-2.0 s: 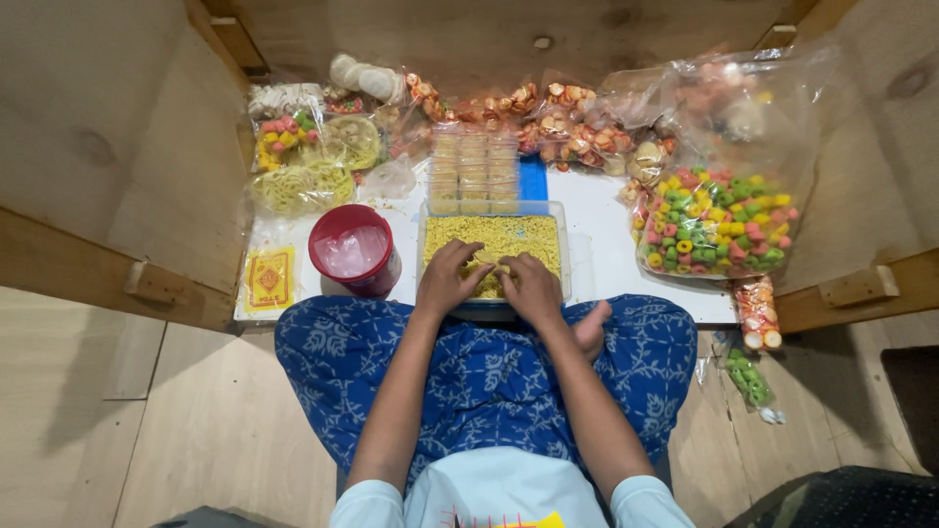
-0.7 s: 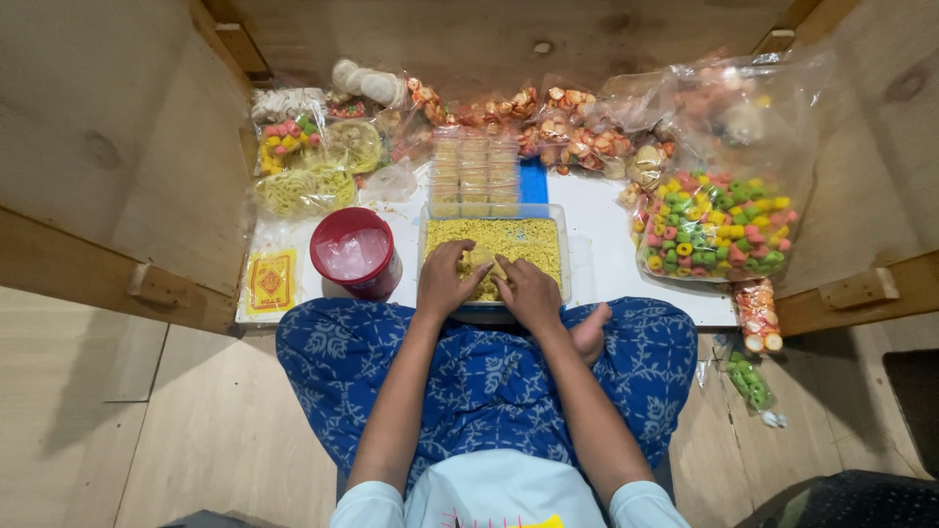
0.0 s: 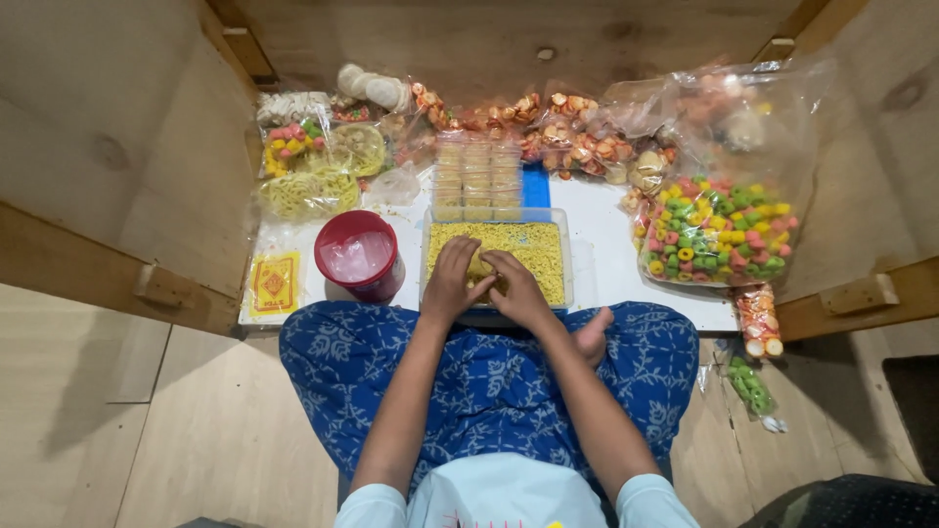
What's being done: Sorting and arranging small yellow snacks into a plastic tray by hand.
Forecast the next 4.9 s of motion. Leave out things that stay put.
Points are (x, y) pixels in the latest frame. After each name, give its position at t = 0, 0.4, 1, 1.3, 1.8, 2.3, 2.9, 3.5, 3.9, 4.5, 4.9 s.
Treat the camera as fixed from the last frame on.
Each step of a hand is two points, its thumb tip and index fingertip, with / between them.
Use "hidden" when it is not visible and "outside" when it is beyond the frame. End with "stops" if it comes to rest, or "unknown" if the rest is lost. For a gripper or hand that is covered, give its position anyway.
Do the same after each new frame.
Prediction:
small clear zip bag of yellow snacks: (480, 270) (483, 272) (473, 265) (475, 265) (477, 264) (476, 262) (476, 263) (475, 263) (474, 262) (473, 263) (455, 257)
left hand: (494, 277)/(480, 242) (495, 277)/(484, 243) (496, 270)/(476, 240) (496, 272)/(475, 241) (498, 272)/(478, 241) (498, 271)/(478, 240) (499, 272)/(479, 240) (497, 271)/(477, 240) (497, 271)/(477, 240) (495, 271)/(475, 241) (474, 254)/(453, 234)
right hand: (492, 288)/(478, 257) (486, 290)/(482, 250) (627, 305)/(655, 305) (634, 300)/(650, 296) (642, 302)/(658, 296) (644, 300)/(659, 296) (647, 300)/(660, 300) (640, 298)/(653, 298) (637, 296)/(646, 294) (638, 295)/(642, 295) (585, 231)/(591, 235)

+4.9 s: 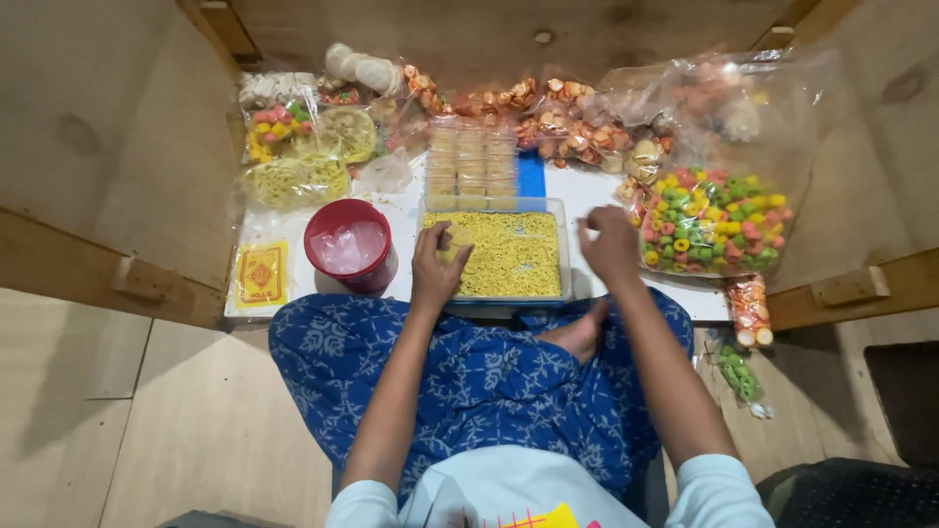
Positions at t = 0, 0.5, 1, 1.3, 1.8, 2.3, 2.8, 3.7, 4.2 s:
small clear zip bag of yellow snacks: (450, 248) (440, 245) (445, 247) (447, 247) (452, 247) (469, 254) (484, 248) (444, 250) (435, 253)
left hand: (470, 246)/(449, 224) (452, 237)/(435, 218) (464, 241)/(443, 221) (464, 242)/(444, 221) (473, 249)/(448, 219) (487, 266)/(472, 229) (488, 268)/(476, 231) (417, 222)/(436, 206) (421, 228)/(400, 206)
right hand: (582, 222)/(588, 226) (524, 245)/(521, 239) (516, 256)/(505, 259) (493, 282)/(490, 284) (515, 252)/(507, 244) (532, 233)/(524, 231) (515, 243)/(514, 241) (524, 275)/(518, 271) (489, 262)/(483, 261)

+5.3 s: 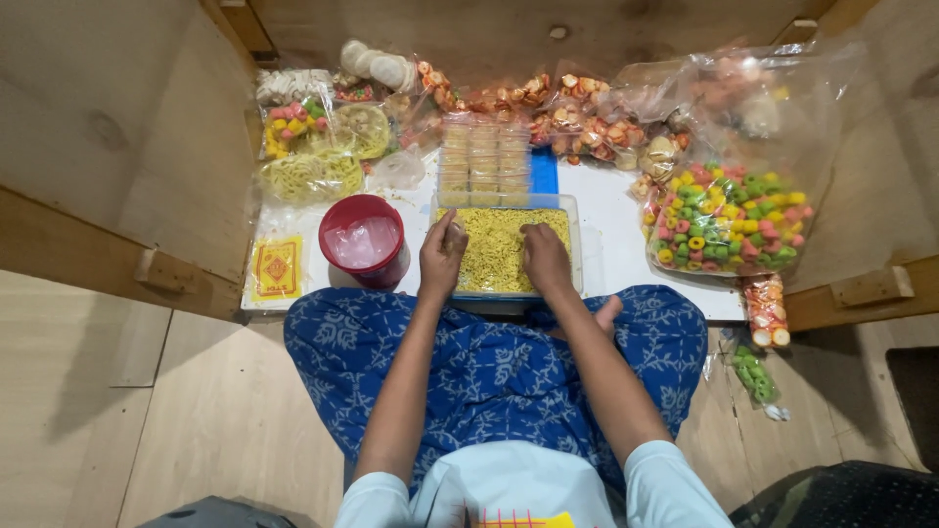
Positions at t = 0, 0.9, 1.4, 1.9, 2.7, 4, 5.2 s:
small clear zip bag of yellow snacks: (455, 239) (458, 244) (467, 246) (481, 248) (487, 249) (465, 242) (445, 234)
left hand: (464, 230)/(452, 208) (481, 241)/(458, 213) (485, 243)/(465, 219) (498, 257)/(477, 228) (496, 257)/(479, 228) (479, 239)/(467, 218) (466, 245)/(438, 209)
right hand: (529, 242)/(522, 231) (505, 266)/(499, 267) (515, 249)/(507, 246) (529, 238)/(525, 236) (515, 243)/(510, 239) (533, 232)/(529, 227) (536, 242)/(529, 226)

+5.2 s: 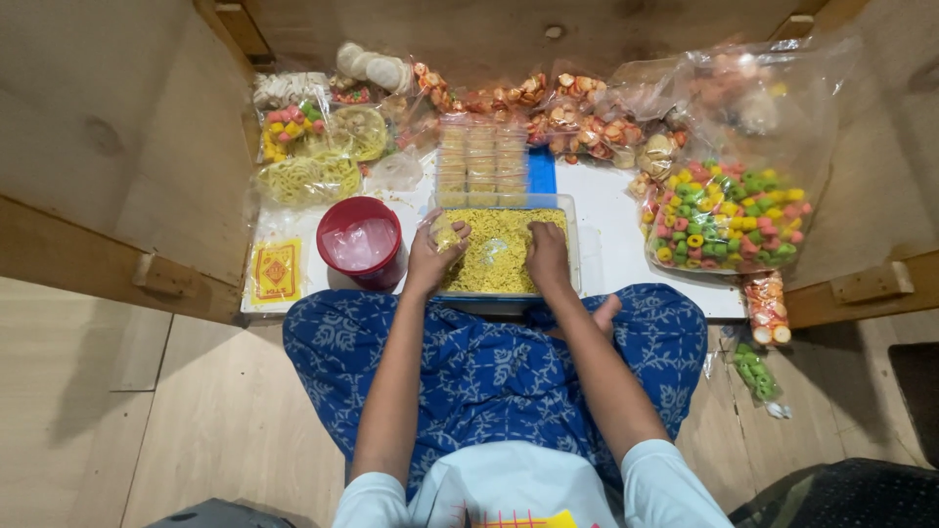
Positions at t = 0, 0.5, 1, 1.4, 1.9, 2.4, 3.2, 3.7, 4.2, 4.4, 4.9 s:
small clear zip bag of yellow snacks: (445, 236) (450, 237) (453, 237) (457, 242) (486, 249) (484, 258) (500, 254) (480, 252) (469, 252) stops
left hand: (465, 247)/(437, 211) (461, 239)/(448, 209) (462, 235)/(450, 205) (463, 236)/(456, 219) (490, 277)/(474, 229) (477, 283)/(479, 242) (503, 272)/(490, 238) (491, 252)/(476, 231) (476, 240)/(453, 226) stops
right hand: (536, 243)/(528, 227) (513, 254)/(501, 246) (524, 249)/(513, 237) (507, 247)/(503, 233) (507, 242)/(505, 242) (521, 233)/(518, 235) (541, 239)/(534, 237) (566, 238)/(557, 231) (524, 247)/(519, 247) (510, 253)/(506, 250) (529, 241)/(521, 233)

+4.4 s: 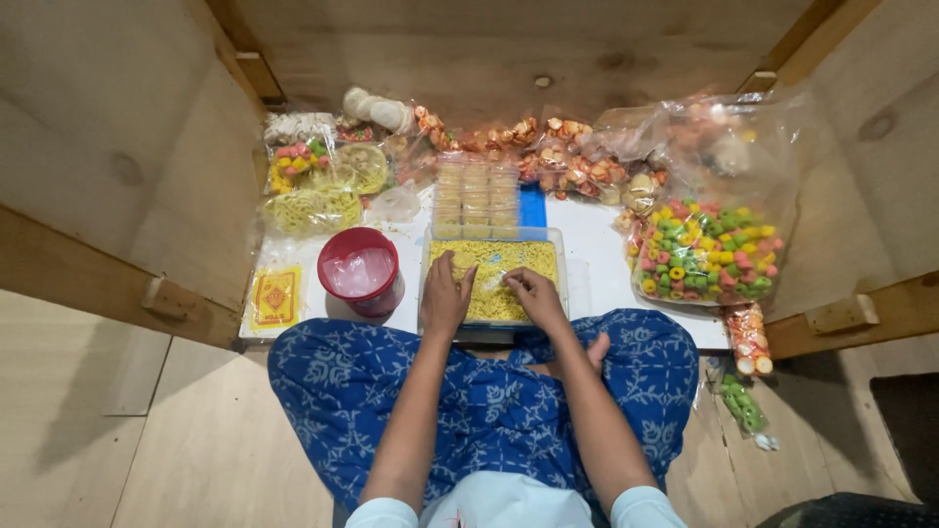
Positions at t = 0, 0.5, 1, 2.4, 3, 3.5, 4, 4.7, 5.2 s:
small clear zip bag of yellow snacks: (467, 276) (464, 276) (471, 278) (492, 274) (481, 282) (497, 284) (485, 278) (450, 280) (466, 270)
left hand: (473, 266)/(452, 253) (473, 267)/(452, 252) (471, 270)/(453, 254) (496, 288)/(477, 261) (490, 276)/(470, 270) (514, 296)/(504, 268) (498, 286)/(481, 281) (442, 257)/(450, 242) (472, 260)/(479, 246)
right hand: (505, 279)/(501, 276) (523, 267)/(515, 260) (498, 276)/(492, 276) (511, 265)/(505, 263) (508, 287)/(522, 260) (502, 303)/(495, 267) (492, 298)/(496, 271) (500, 286)/(501, 286) (483, 275)/(482, 259)

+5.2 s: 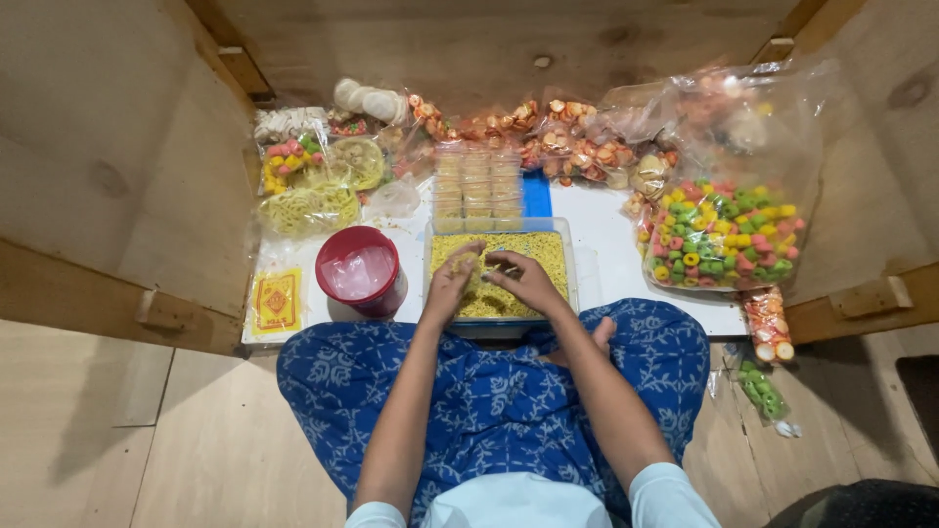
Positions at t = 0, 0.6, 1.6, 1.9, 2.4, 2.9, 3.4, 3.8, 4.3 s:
small clear zip bag of yellow snacks: (468, 268) (558, 179) (533, 174) (532, 174) (531, 172) (531, 170) stops
left hand: (474, 258)/(480, 243) (476, 264)/(475, 251) (478, 260)/(475, 251) (478, 263)/(476, 254) (480, 270)/(476, 258) (480, 267)/(477, 258) (473, 256)/(471, 249) (421, 240)/(423, 233) (376, 275)/(367, 263)
right hand: (486, 273)/(484, 256) (548, 190)/(559, 180) (546, 175)/(553, 168) (528, 190)/(528, 192) (545, 184)/(538, 186) (540, 177)/(529, 175) (533, 214)/(533, 205) (515, 280)/(518, 267) (514, 277)/(517, 270)

